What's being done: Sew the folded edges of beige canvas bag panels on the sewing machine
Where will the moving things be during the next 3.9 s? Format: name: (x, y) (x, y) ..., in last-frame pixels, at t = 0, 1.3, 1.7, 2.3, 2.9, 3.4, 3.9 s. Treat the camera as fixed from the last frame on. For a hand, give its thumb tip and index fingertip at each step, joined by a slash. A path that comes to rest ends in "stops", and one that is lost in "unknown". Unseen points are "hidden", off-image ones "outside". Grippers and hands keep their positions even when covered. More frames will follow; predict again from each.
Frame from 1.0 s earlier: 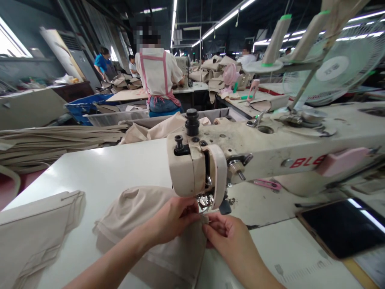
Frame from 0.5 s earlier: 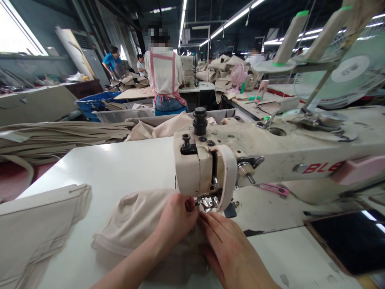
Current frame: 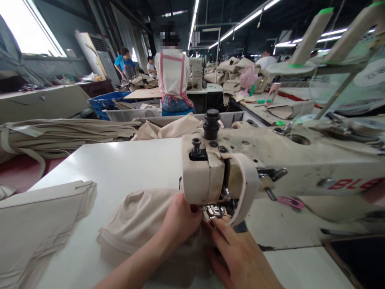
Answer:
beige canvas bag panel: (150, 226) (147, 224) (147, 217) (149, 212) (149, 209) (148, 209) (145, 209)
left hand: (198, 210)/(201, 218) (205, 236)/(209, 238) (196, 232)/(210, 228) (197, 221)/(203, 225) (198, 215)/(202, 224) (197, 215)/(202, 220) (195, 206)/(199, 211)
right hand: (216, 246)/(203, 226) (225, 263)/(201, 244) (226, 244)/(202, 228) (226, 244)/(206, 224) (228, 237)/(206, 215) (227, 237)/(205, 216) (229, 237)/(208, 217)

